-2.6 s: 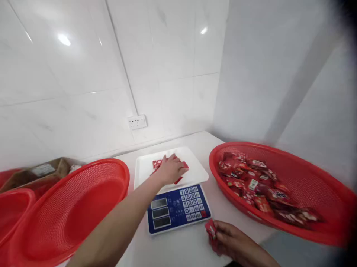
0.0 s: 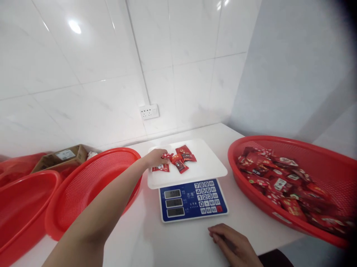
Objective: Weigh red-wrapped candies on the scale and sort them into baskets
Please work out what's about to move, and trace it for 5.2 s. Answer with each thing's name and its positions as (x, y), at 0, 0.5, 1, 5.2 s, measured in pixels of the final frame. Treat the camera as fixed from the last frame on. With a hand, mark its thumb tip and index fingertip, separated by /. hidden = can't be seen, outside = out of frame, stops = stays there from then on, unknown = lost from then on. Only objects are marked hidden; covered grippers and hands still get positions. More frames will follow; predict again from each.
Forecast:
red candy packets with white pattern: (162, 163) (119, 166) (125, 174) hidden
left hand: (170, 163)/(168, 157) (130, 155)/(129, 148) (185, 167)/(182, 157) unknown
right hand: (213, 237)/(207, 234) (211, 235)/(205, 233) (211, 234)/(205, 233) (289, 169)/(285, 165)

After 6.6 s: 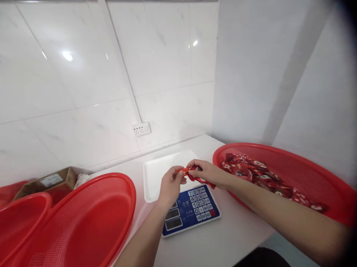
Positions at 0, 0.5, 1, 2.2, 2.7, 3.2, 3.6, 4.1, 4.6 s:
small orange-red candy with yellow print: (186, 171) (173, 179) stops
red candy packet with round logo: (195, 176) (180, 170) (186, 166) (182, 174) stops
red candy packet with white label: (208, 182) (194, 178) (197, 173) (189, 165) stops
red and black candy packet: hidden hidden hidden hidden (264, 171) (229, 170) (187, 191) (185, 187) (184, 190)
left hand: (182, 170)/(184, 169) (168, 177)/(172, 171) (168, 193)/(170, 186) unknown
right hand: (188, 171)/(189, 170) (178, 167)/(178, 163) (182, 161)/(181, 156) unknown

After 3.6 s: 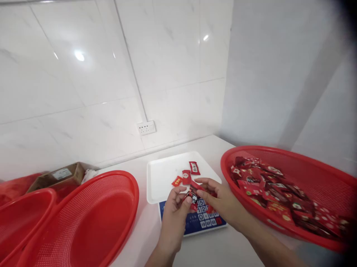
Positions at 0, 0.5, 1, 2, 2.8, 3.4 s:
red and black candy packet: (191, 196) (189, 192) (188, 195) (170, 172) stops
small orange-red candy with yellow print: hidden (210, 210) (208, 216) (207, 207) (209, 204) (178, 176)
left hand: (191, 195)/(189, 190) (180, 189)/(184, 194) (180, 189)/(180, 196) (165, 169)/(167, 170) (207, 210)/(208, 202) (178, 179)/(182, 174)
right hand: (196, 190)/(192, 182) (196, 189)/(197, 196) (194, 195)/(200, 205) (205, 192)/(204, 198) (213, 205)/(211, 198) (219, 206)/(214, 200)

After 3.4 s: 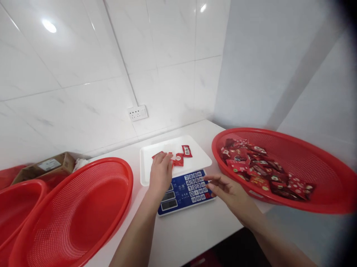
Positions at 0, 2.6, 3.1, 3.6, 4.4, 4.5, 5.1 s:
long red candy packet with white label: hidden (260, 158) (264, 140) (231, 173) (155, 166) (157, 166) (158, 165)
dark red packet with white characters: hidden hidden (289, 163) (244, 189) (220, 231) (221, 231) (203, 222)
right hand: (209, 183)/(204, 177) (254, 154)/(253, 154) (266, 134)/(266, 140) (231, 159)/(228, 160) (209, 206)/(207, 204) (210, 206)/(208, 204) (207, 210)/(203, 205)

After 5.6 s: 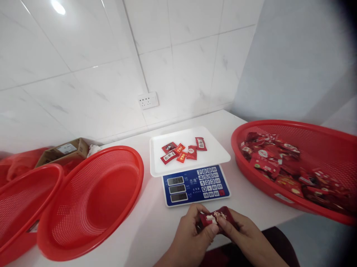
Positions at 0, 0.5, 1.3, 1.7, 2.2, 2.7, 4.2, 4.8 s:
red and black candy packet: (169, 148) (169, 148) (169, 148) (169, 148) (169, 148) (169, 148) (171, 145) (117, 163)
long red candy packet with white label: (169, 156) (169, 156) (169, 156) (169, 156) (169, 156) (169, 156) (169, 149) (113, 169)
dark red packet with white characters: (214, 219) (213, 221) (207, 210) (198, 201) (200, 213) (201, 230) (221, 217) (221, 217)
red candy packet with white emblem: hidden hidden (223, 228) (221, 212) (204, 168) (183, 148) stops
left hand: (217, 224)/(210, 220) (219, 224)/(211, 236) (198, 201)/(203, 211) (187, 194)/(193, 197) (188, 202)/(193, 206) (193, 218)/(200, 223) (175, 151)/(173, 148) (120, 169)/(122, 170)
right hand: (214, 215)/(215, 229) (214, 216)/(215, 232) (213, 203)/(207, 221) (221, 198)/(209, 193) (205, 167)/(202, 153) (204, 226)/(191, 199) (216, 228)/(206, 217) (216, 227)/(205, 216)

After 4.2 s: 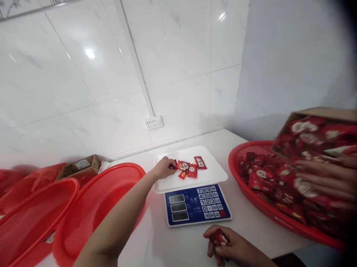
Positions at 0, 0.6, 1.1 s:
red and black candy packet: (173, 163) (126, 178) hidden
long red candy packet with white label: (171, 167) (122, 183) hidden
left hand: (176, 169)/(175, 166) (128, 184)/(130, 185) (186, 167)/(185, 161)

